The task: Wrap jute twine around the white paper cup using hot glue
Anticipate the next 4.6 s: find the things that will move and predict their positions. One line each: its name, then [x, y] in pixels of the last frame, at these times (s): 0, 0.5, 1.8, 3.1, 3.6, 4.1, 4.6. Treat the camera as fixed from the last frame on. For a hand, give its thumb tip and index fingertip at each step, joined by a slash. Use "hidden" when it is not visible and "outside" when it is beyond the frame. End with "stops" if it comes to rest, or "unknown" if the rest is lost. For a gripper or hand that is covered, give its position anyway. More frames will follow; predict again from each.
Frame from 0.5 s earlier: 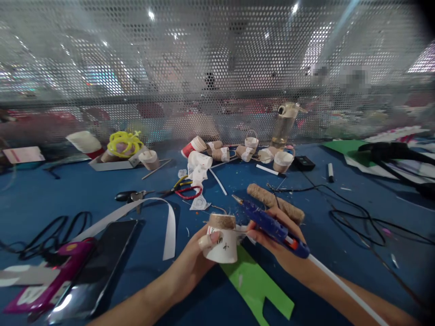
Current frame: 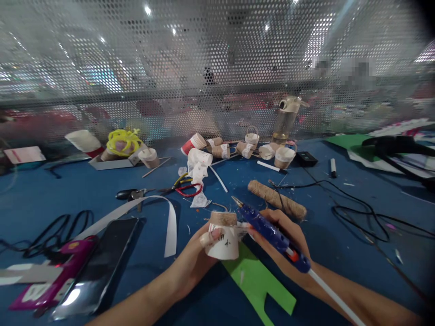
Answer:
white paper cup wrapped with twine: [223, 235] [225, 239] [227, 240] [227, 243] [216, 243] [215, 230] [215, 232]
blue hot glue gun: [272, 235] [267, 243] [268, 216] [265, 217] [274, 210] [291, 209] [282, 228]
jute twine spool: [276, 199] [276, 199] [276, 199] [276, 199] [277, 200] [265, 194] [267, 195]
left hand: [222, 226]/[232, 224] [226, 231]/[235, 227] [230, 236]/[234, 218] [232, 242]/[232, 220] [214, 249]/[229, 225] [215, 230]/[221, 210] [213, 230]/[221, 208]
right hand: [251, 235]/[257, 228] [252, 236]/[259, 242] [242, 232]/[247, 233] [242, 232]/[248, 225] [250, 213]/[260, 212] [262, 218]/[265, 215] [258, 229]/[274, 239]

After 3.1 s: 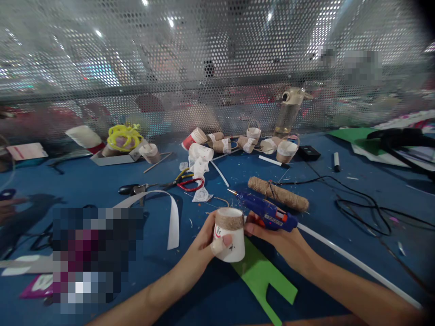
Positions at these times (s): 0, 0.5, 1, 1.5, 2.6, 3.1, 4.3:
white paper cup wrapped with twine: [229, 235] [218, 236] [217, 224] [217, 225] [216, 225] [217, 225] [218, 223]
blue hot glue gun: [266, 210] [275, 203] [293, 202] [284, 221] [284, 235] [284, 239] [285, 240]
jute twine spool: [277, 194] [279, 193] [267, 187] stops
left hand: [233, 234]/[233, 214] [216, 241]/[231, 219] [217, 223]/[222, 204] [215, 223]/[222, 202] [215, 227]/[217, 202] [216, 228]/[218, 203] [215, 222]/[221, 201]
right hand: [244, 225]/[249, 219] [251, 207]/[261, 206] [264, 211]/[266, 208] [260, 222]/[276, 232] [268, 235]/[286, 237] [269, 237]/[289, 241] [268, 239]/[289, 242]

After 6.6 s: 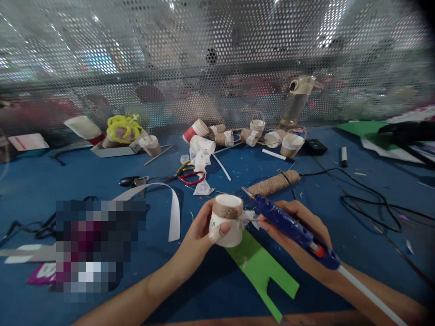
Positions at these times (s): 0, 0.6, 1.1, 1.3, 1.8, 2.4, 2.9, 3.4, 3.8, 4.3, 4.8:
white paper cup wrapped with twine: [226, 221] [229, 224] [233, 229] [234, 231] [236, 231] [228, 224] [219, 215] stops
blue hot glue gun: [291, 227] [288, 216] [282, 213] [280, 214] [279, 217] [282, 220] [288, 221] [287, 231] [288, 235] stops
left hand: [229, 221]/[230, 203] [230, 219]/[235, 204] [231, 223]/[239, 208] [231, 225]/[239, 208] [232, 232]/[240, 209] [225, 218]/[233, 199] [219, 215]/[223, 193] [214, 217]/[214, 189] stops
right hand: [261, 225]/[272, 220] [257, 220]/[267, 219] [254, 217]/[265, 221] [254, 218]/[268, 223] [256, 221]/[267, 224] [254, 222]/[261, 217] [263, 220]/[271, 224] [268, 232]/[284, 236] [273, 233]/[289, 236] stops

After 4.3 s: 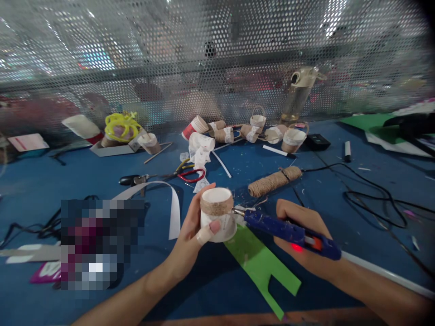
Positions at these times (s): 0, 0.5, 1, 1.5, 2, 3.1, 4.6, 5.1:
blue hot glue gun: [288, 232] [287, 232] [287, 232] [287, 229] [286, 227] [289, 231] [289, 229] [317, 198]
left hand: [215, 220]/[212, 188] [215, 217]/[214, 187] [214, 217]/[213, 186] [215, 215]/[210, 184] [213, 212]/[213, 188] [212, 213]/[217, 189] [210, 207]/[220, 187] [218, 210]/[225, 193]
right hand: [274, 229]/[292, 235] [273, 229]/[293, 234] [273, 229]/[293, 234] [274, 229]/[293, 234] [274, 228]/[292, 233] [275, 230]/[293, 236] [274, 229]/[294, 234] [282, 200]/[287, 208]

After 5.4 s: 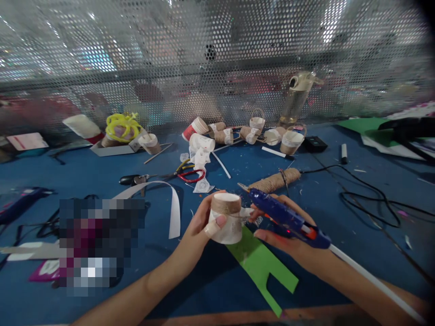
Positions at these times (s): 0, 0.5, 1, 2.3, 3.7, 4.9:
white paper cup wrapped with twine: [226, 218] [227, 219] [227, 220] [228, 220] [232, 228] [234, 232]
blue hot glue gun: [285, 216] [292, 223] [290, 232] [292, 221] [279, 207] [273, 212]
jute twine spool: [275, 182] [275, 182] [275, 182] [280, 186] [284, 186] [284, 186]
left hand: [224, 213]/[225, 194] [228, 214]/[227, 195] [227, 211]/[229, 197] [228, 211]/[228, 197] [227, 217]/[228, 199] [235, 237]/[233, 204]
right hand: [254, 233]/[261, 213] [265, 219]/[275, 217] [276, 228]/[280, 215] [262, 220]/[271, 218] [254, 216]/[256, 221] [252, 221]/[256, 213]

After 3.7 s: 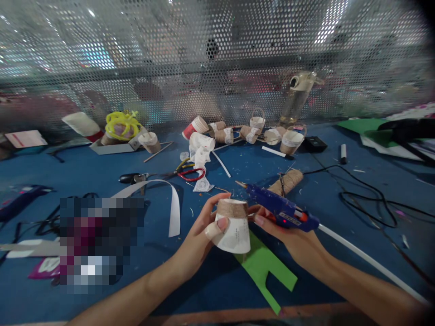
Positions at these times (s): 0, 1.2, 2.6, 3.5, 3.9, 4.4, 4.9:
white paper cup wrapped with twine: [232, 226] [233, 231] [220, 234] [217, 244] [217, 214] [221, 214] [227, 219]
blue hot glue gun: [279, 206] [273, 211] [281, 197] [301, 195] [369, 210] [321, 189] [294, 209]
jute twine spool: [284, 185] [284, 185] [272, 180] [267, 186] [272, 191] stops
left hand: [227, 215]/[228, 198] [235, 236]/[232, 203] [214, 245]/[229, 193] [201, 263]/[233, 198] [216, 218]/[222, 190] [218, 214]/[223, 189] [225, 220]/[228, 192]
right hand: [254, 215]/[256, 220] [251, 220]/[256, 212] [262, 201]/[263, 191] [274, 199]/[270, 198] [309, 208]/[305, 211] [298, 201]/[289, 196] [268, 211]/[268, 194]

